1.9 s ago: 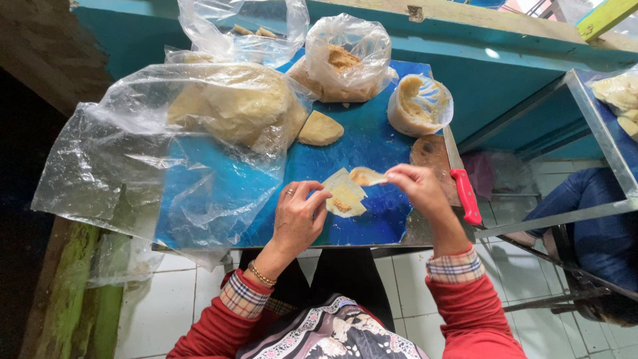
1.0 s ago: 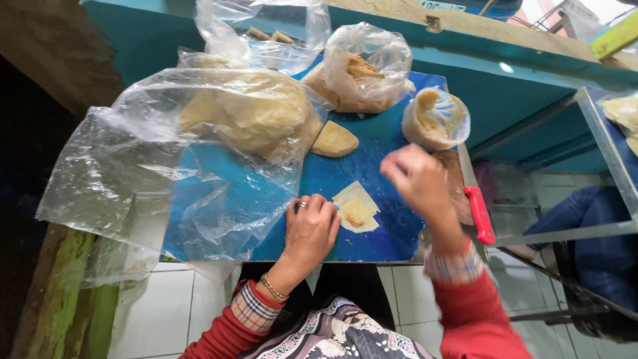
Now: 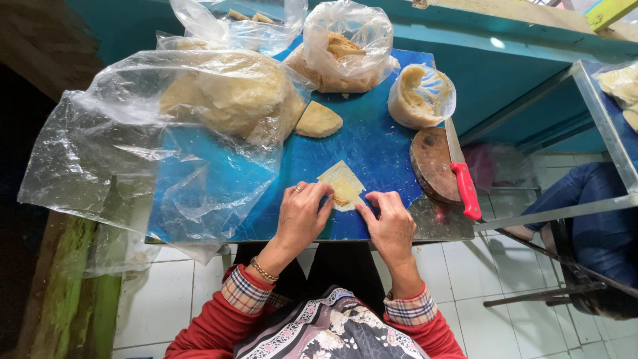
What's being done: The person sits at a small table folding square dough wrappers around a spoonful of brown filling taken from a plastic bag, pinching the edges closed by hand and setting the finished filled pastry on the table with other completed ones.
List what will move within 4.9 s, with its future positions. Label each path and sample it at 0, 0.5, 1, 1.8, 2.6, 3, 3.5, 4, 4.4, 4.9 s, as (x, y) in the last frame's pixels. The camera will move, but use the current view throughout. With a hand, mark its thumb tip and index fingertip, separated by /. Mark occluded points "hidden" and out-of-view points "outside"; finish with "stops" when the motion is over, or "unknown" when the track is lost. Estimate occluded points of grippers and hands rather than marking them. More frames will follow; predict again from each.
thin dough wrapper: (344, 194) (343, 194) (341, 192) (344, 208) (345, 213) (345, 208) (345, 207) (339, 191) (351, 27) outside
left hand: (332, 201)/(329, 195) (334, 203)/(334, 201) (334, 200)/(332, 200) (340, 215)/(335, 215) (338, 216)/(335, 218) (346, 217)/(339, 215) (339, 215)/(340, 207) (337, 187)/(336, 195) (341, 201)/(336, 184) (343, 206)/(335, 197)
right hand: (359, 204)/(369, 199) (353, 203)/(356, 193) (347, 206)/(342, 194) (345, 220)/(351, 215) (349, 215)/(352, 210) (349, 217)/(348, 209) (346, 221)/(350, 201) (344, 197)/(344, 190) (355, 26)/(354, 20) outside

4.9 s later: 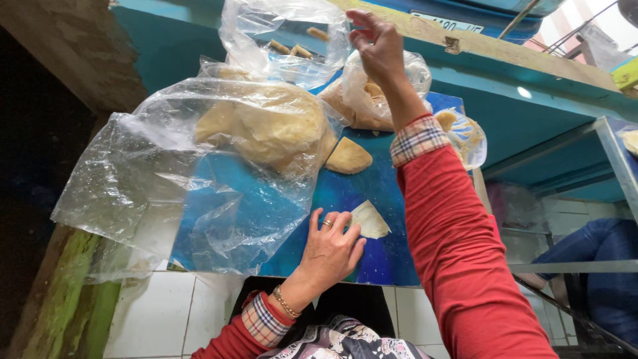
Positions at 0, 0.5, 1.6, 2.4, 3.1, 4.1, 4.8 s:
small plastic spoon: (388, 92) (388, 92) (388, 92) (397, 93) (384, 215) (407, 145) (388, 90)
thin dough wrapper: (318, 34) (303, 51) stops
left hand: (364, 243)/(356, 232) (363, 240)/(356, 235) (360, 239)/(354, 233) (359, 239)/(354, 233) (356, 225)/(363, 215) (359, 233)/(362, 217) (347, 223)/(342, 218)
right hand: (349, 36)/(344, 16) (451, 162)/(453, 158) (400, 162)/(387, 152) (412, 85)/(409, 89) (398, 208)/(393, 208) (429, 142)/(420, 144) (394, 184)/(396, 181)

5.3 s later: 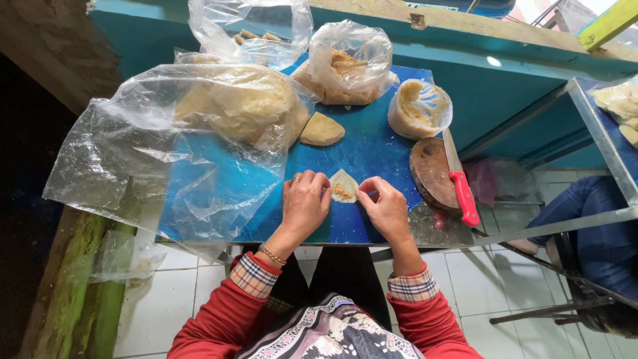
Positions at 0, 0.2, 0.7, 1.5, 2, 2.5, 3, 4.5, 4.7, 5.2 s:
thin dough wrapper: (343, 187) (342, 187) (341, 187) (342, 180) (343, 179) (342, 178) (343, 184) (340, 170) (331, 104) hidden
left hand: (328, 189)/(326, 187) (332, 192)/(328, 183) (328, 190)/(326, 187) (340, 198)/(338, 191) (338, 179)/(333, 175) (339, 187)/(333, 188) (338, 185)/(333, 185) (336, 167)/(337, 179) (334, 166)/(334, 177) (341, 176)/(335, 183)
right hand: (357, 193)/(362, 189) (352, 195)/(356, 189) (354, 199)/(355, 186) (345, 198)/(344, 190) (347, 186)/(346, 181) (343, 188)/(343, 184) (345, 194)/(347, 189) (348, 173)/(346, 165) (341, 112)/(336, 97) (319, 121)/(320, 113)

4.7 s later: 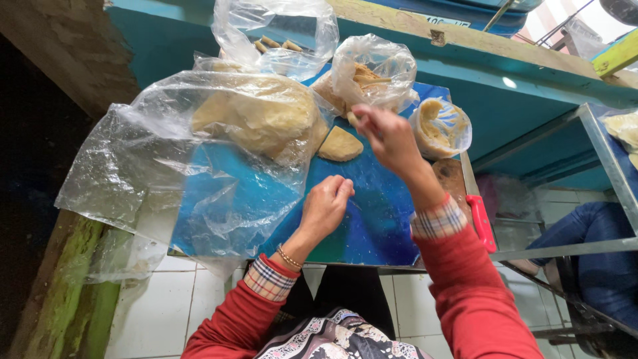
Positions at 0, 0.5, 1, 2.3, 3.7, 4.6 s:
thin dough wrapper: hidden hidden hidden (385, 125) (364, 198) (364, 198)
thin dough wrapper: hidden hidden hidden hidden (347, 207) (363, 214)
left hand: (349, 181)/(348, 191) (356, 192)/(350, 197) (346, 183)/(341, 187) (336, 174)/(336, 162) (343, 210)/(345, 205) (349, 207)/(344, 209)
right hand: (360, 127)/(356, 111) (336, 133)/(337, 125) (339, 150)/(341, 145) (391, 112)/(388, 109) (379, 209)/(368, 200) (375, 211)/(376, 203)

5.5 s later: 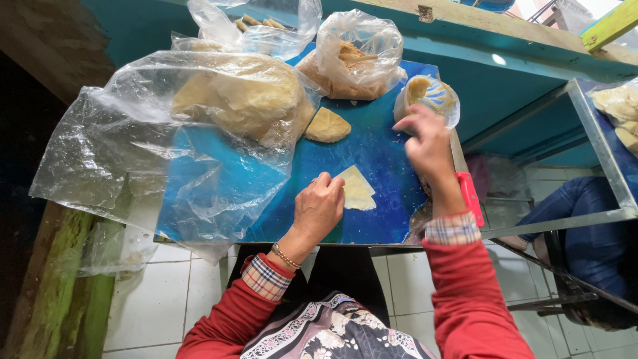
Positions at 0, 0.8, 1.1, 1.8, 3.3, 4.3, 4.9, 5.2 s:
small plastic spoon: (361, 58) (361, 58) (361, 58) (361, 58) (371, 186) (388, 136) (354, 60) (354, 60)
left hand: (341, 190)/(338, 189) (342, 190)/(337, 193) (342, 191)/(338, 194) (344, 196)/(340, 197) (344, 193)/(355, 183) (332, 193)/(333, 186) (339, 197)/(332, 193) (338, 195)/(333, 193)
right hand: (417, 143)/(400, 128) (384, 164)/(353, 148) (387, 182)/(357, 167) (391, 147)/(403, 128) (382, 187)/(383, 186) (402, 137)/(396, 142) (358, 72)/(361, 46) (371, 201)/(379, 197)

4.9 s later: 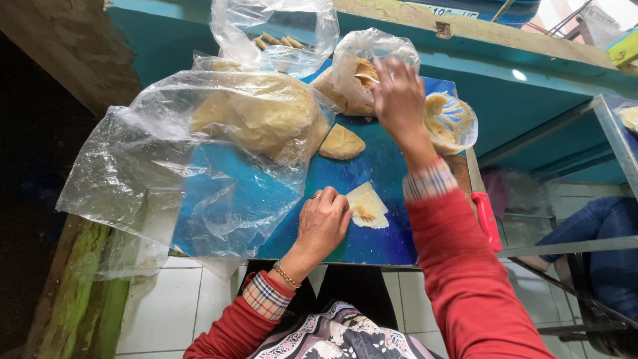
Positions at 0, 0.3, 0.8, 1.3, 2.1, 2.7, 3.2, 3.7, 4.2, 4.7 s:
thin dough wrapper: (368, 213) (368, 213) (367, 211) (364, 216) (362, 218) (364, 225) (366, 228) (368, 228) (366, 224) (364, 219)
left hand: (351, 213)/(344, 209) (350, 210)/(345, 209) (352, 212)/(348, 208) (356, 219)/(355, 213) (354, 198)/(356, 195) (360, 227)/(355, 226) (358, 239)/(357, 232) (361, 222)/(356, 221) (362, 225)/(358, 214) (360, 220)/(352, 221)
right hand: (373, 89)/(377, 64) (383, 218)/(391, 214) (376, 219)/(381, 218) (363, 226)/(372, 209) (366, 226)/(368, 222) (366, 228)/(369, 223) (366, 231)/(368, 227) (369, 234)/(371, 229) (367, 236)/(370, 222) (362, 233)/(368, 220)

